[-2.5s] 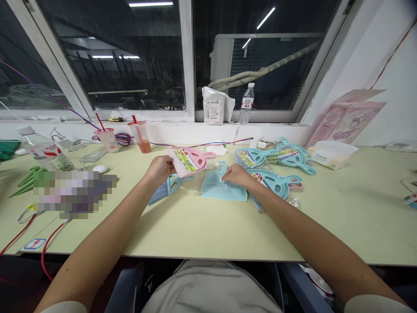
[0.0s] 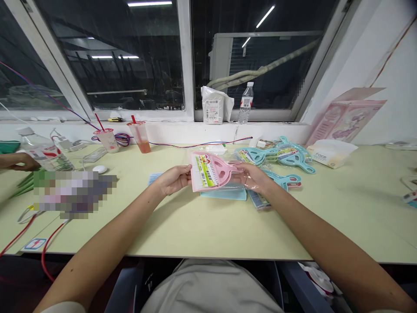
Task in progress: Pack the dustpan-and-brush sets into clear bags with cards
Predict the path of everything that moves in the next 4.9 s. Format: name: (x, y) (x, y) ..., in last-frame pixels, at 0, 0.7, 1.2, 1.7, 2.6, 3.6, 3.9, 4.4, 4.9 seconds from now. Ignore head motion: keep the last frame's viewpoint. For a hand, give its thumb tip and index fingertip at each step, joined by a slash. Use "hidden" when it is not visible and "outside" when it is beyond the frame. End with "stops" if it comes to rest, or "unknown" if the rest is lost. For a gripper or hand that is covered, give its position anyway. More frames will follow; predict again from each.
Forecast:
pink dustpan-and-brush set with card: (211, 171) (215, 167) (215, 158) (206, 169) (212, 190) (216, 183) (219, 184) (222, 187) (221, 183)
clear plastic bag: (231, 174) (212, 172) (211, 162) (203, 171) (213, 190) (216, 181) (219, 182) (220, 187) (220, 183)
left hand: (194, 167)/(200, 165) (185, 165)/(185, 162) (181, 151)/(185, 157) (187, 163)/(184, 158) (197, 166)/(197, 165) (192, 164)/(194, 162) (195, 165)/(196, 165) (191, 171)/(197, 171) (195, 166)/(196, 166)
right hand: (235, 167)/(231, 163) (239, 165)/(238, 166) (235, 166)/(236, 164) (237, 156)/(238, 162) (228, 171)/(233, 168) (235, 165)/(238, 163) stops

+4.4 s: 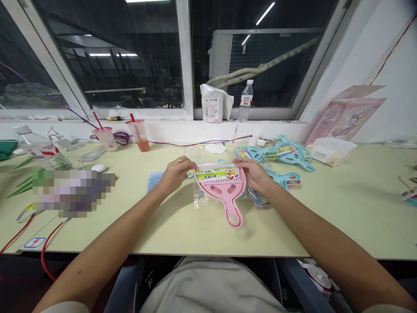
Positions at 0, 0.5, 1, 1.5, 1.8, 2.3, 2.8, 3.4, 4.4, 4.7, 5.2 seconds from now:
pink dustpan-and-brush set with card: (222, 185) (220, 182) (218, 184) (218, 183) (219, 184) (223, 199) (224, 200) (222, 196) (214, 186) (211, 180) (209, 174)
clear plastic bag: (220, 185) (219, 182) (218, 183) (218, 182) (219, 182) (223, 197) (224, 198) (222, 195) (214, 184) (211, 179) (209, 174)
left hand: (190, 169)/(196, 170) (195, 164)/(195, 165) (198, 164)/(192, 168) (197, 166)/(193, 165) (199, 165)/(201, 169) (208, 172)/(210, 176) (209, 172)/(211, 177) (207, 171)/(209, 175) (196, 161)/(197, 168) (191, 158)/(192, 163) (188, 157)/(190, 161)
right hand: (235, 166)/(236, 161) (236, 164)/(238, 160) (235, 164)/(235, 159) (236, 163)/(235, 157) (236, 161)/(234, 156) (214, 183)/(204, 173) (212, 185)/(204, 175) (218, 182)/(211, 179) (233, 166)/(222, 167) (240, 158)/(230, 161) (242, 157)/(231, 154)

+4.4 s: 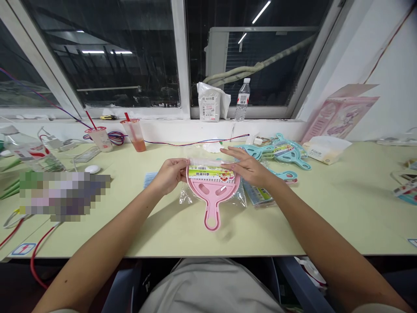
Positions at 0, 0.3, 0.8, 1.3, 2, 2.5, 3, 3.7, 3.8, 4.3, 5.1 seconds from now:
pink dustpan-and-brush set with card: (212, 186) (208, 181) (206, 174) (203, 164) (243, 166) (260, 181) (264, 181) (261, 184) (261, 183) (264, 180) (264, 180)
clear plastic bag: (212, 184) (208, 179) (206, 174) (201, 167) (243, 168) (262, 185) (266, 185) (263, 187) (263, 187) (265, 183) (265, 183)
light blue dustpan: hidden (219, 183) (219, 183) (219, 183) (219, 183) (219, 183) (219, 183) (219, 183) (219, 183) (219, 183) (209, 200)
light blue hand brush: (151, 180) (151, 180) (151, 180) (151, 180) (151, 180) (151, 180) (151, 180) (151, 180) (151, 180) (160, 187) (172, 199)
left hand: (192, 161)/(194, 168) (187, 158)/(189, 163) (185, 157)/(186, 161) (181, 156)/(184, 158) (208, 181)/(204, 176) (198, 179)/(202, 180) (197, 177)/(200, 179) (191, 173)/(194, 173) (190, 172)/(193, 173) (180, 179)/(184, 174) (186, 172)/(186, 171)
right hand: (231, 165)/(220, 167) (238, 157)/(228, 160) (239, 157)/(229, 153) (239, 153)/(235, 157) (262, 170)/(257, 168) (280, 175)/(272, 172) (286, 179)/(278, 174) (284, 180)/(272, 173) (285, 180)/(271, 173) (239, 174)/(232, 169) (223, 181)/(217, 180)

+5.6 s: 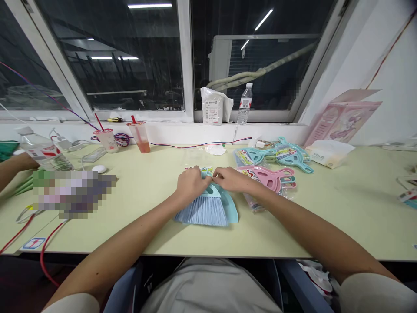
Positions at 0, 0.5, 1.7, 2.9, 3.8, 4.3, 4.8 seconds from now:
light blue dustpan: (220, 203) (217, 208) (214, 205) (209, 202) (209, 202) (209, 202) (208, 198)
light blue hand brush: (204, 203) (208, 199) (212, 200) (208, 199) stops
left hand: (206, 177)/(201, 178) (208, 172)/(202, 173) (210, 183)/(203, 187) (207, 182)/(197, 186) (207, 183)/(198, 187) (199, 181)/(197, 186) (189, 174)/(191, 174)

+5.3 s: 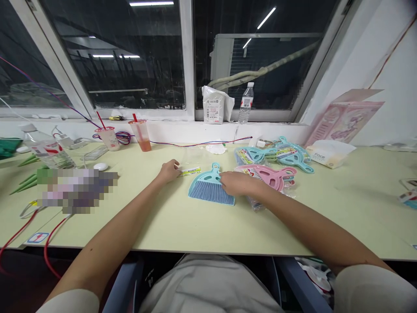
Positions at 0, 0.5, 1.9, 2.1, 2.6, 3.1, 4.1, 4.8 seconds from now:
yellow-green printed card: (190, 170) (185, 162) (209, 190) (209, 190) (211, 189) (210, 187) (211, 187) (217, 193)
clear plastic bag: (199, 156) (199, 156) (199, 156) (199, 156) (199, 156) (199, 156) (188, 163) (182, 168)
left hand: (180, 173)/(179, 166) (180, 157)/(177, 153) (203, 181)/(203, 181) (203, 181)/(202, 182) (191, 167)/(194, 169) (188, 171)/(192, 173) (179, 168)/(184, 162) (184, 177)/(185, 175)

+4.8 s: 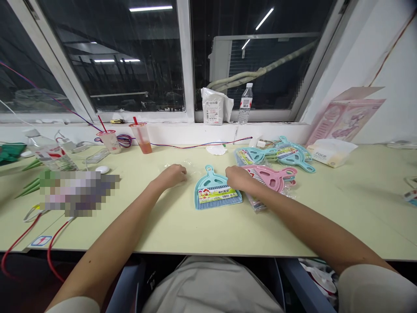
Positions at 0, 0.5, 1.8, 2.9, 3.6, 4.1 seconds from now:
light blue dustpan: (216, 190) (216, 192) (217, 201) (218, 200) (211, 199) (210, 198)
light blue hand brush: (216, 189) (215, 190) (215, 198) (217, 198) (211, 197) (209, 196)
yellow-green printed card: (218, 194) (218, 195) (218, 203) (219, 203) (209, 202) (211, 200)
clear plastic bag: (182, 170) (183, 170) (206, 172) (202, 171) (204, 171) (207, 173)
left hand: (185, 178)/(186, 177) (174, 177)/(174, 178) (203, 180)/(199, 181) (208, 185)/(206, 187) (206, 185)/(203, 187) (203, 179)/(206, 177)
right hand: (231, 183)/(229, 180) (230, 183)/(227, 182) (230, 187)/(226, 184) (228, 181)/(227, 180) (217, 184)/(223, 181) (218, 201)/(219, 178)

